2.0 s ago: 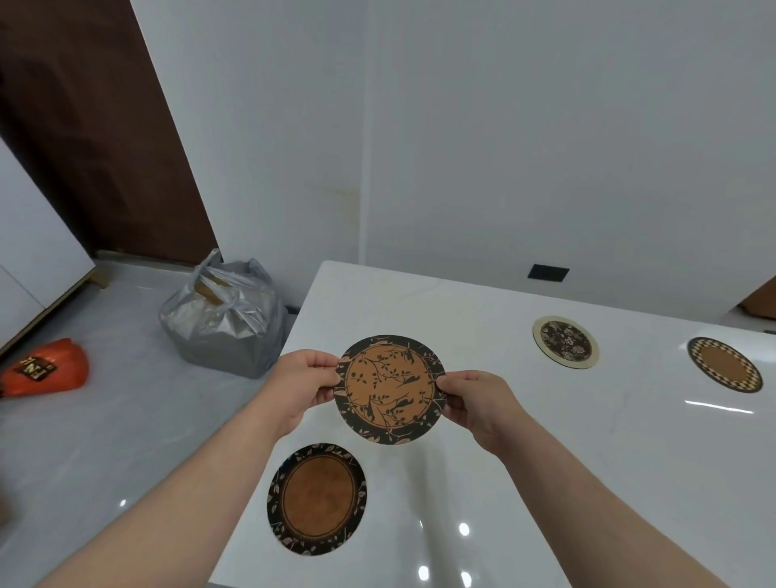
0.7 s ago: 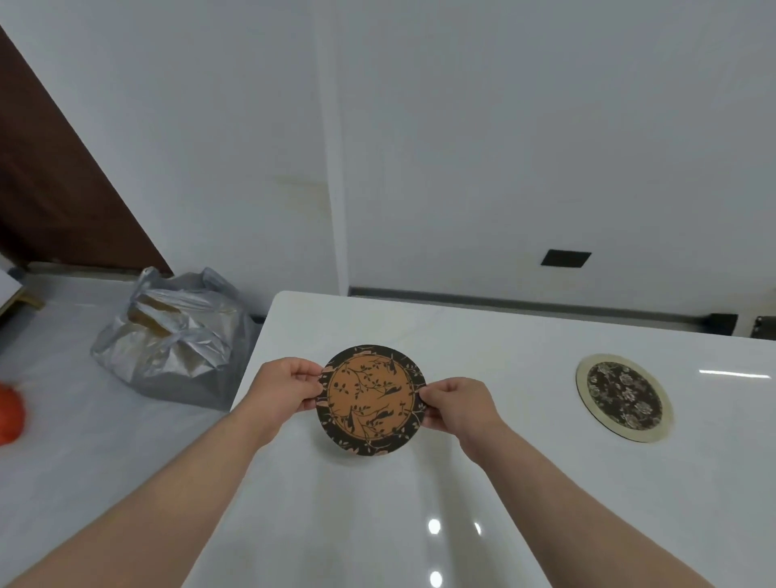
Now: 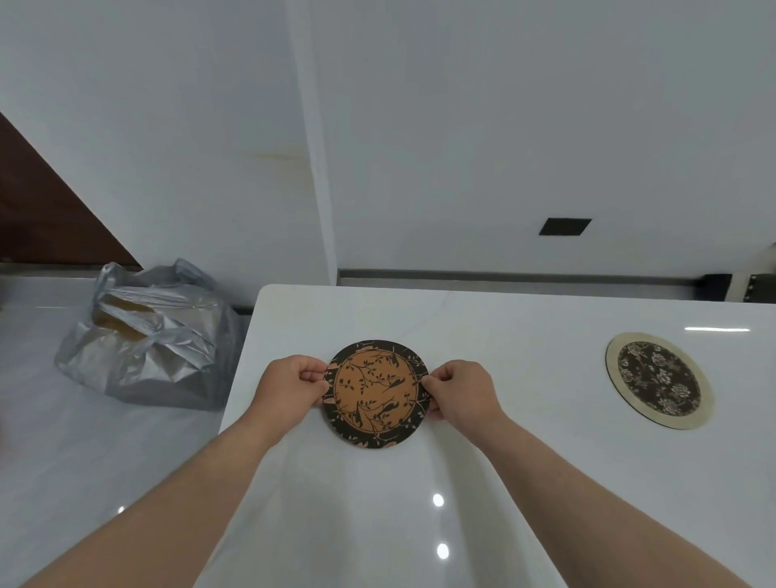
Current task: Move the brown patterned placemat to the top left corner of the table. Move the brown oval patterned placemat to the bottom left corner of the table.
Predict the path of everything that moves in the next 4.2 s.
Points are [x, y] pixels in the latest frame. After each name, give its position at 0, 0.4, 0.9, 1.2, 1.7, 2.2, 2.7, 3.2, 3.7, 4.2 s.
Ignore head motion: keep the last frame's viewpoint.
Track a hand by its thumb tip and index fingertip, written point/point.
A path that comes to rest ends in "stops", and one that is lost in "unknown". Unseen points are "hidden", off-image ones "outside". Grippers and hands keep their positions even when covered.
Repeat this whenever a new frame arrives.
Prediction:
left hand: [322, 386]/[328, 370] [321, 390]/[324, 373] [349, 432]/[319, 359] [352, 430]/[324, 360] [352, 424]/[323, 360] [352, 419]/[323, 361] [348, 417]/[324, 362] [347, 417]/[325, 363] [349, 416]/[325, 360] [308, 480]/[309, 443]
right hand: [429, 377]/[427, 391] [424, 379]/[427, 398] [407, 427]/[426, 360] [407, 425]/[424, 361] [409, 417]/[426, 359] [409, 416]/[428, 359] [408, 414]/[428, 357] [407, 413]/[428, 360] [406, 415]/[429, 361] [420, 471]/[420, 440]

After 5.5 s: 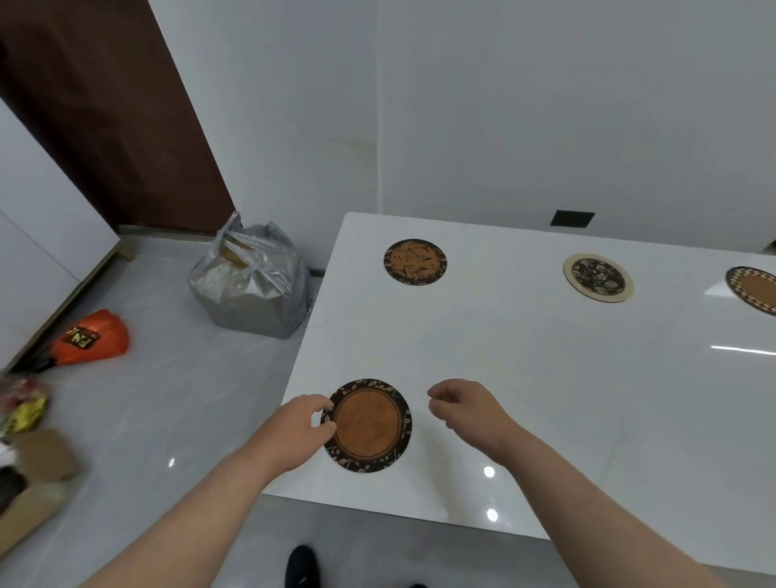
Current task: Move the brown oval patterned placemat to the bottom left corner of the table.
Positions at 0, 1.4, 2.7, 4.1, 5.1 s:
plain brown placemat with dark leafy border: [366, 424] [397, 422] stops
left hand: [333, 420]/[333, 401] [358, 408]/[360, 391] [376, 446]/[362, 383] [370, 429]/[367, 378] [370, 428]/[365, 382]
right hand: [434, 403]/[428, 394] [439, 417]/[437, 419] [437, 442]/[439, 394] [439, 431]/[442, 391] [436, 436]/[437, 391]

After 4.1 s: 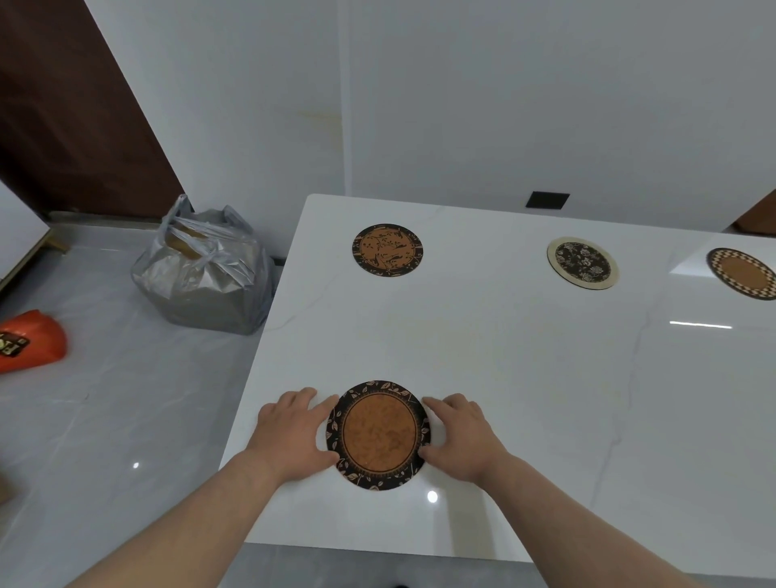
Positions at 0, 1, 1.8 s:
left hand: [341, 450]/[336, 388] [340, 448]/[334, 393] [317, 443]/[312, 412]
right hand: [420, 447]/[422, 399] [418, 452]/[417, 399] [435, 442]/[443, 406]

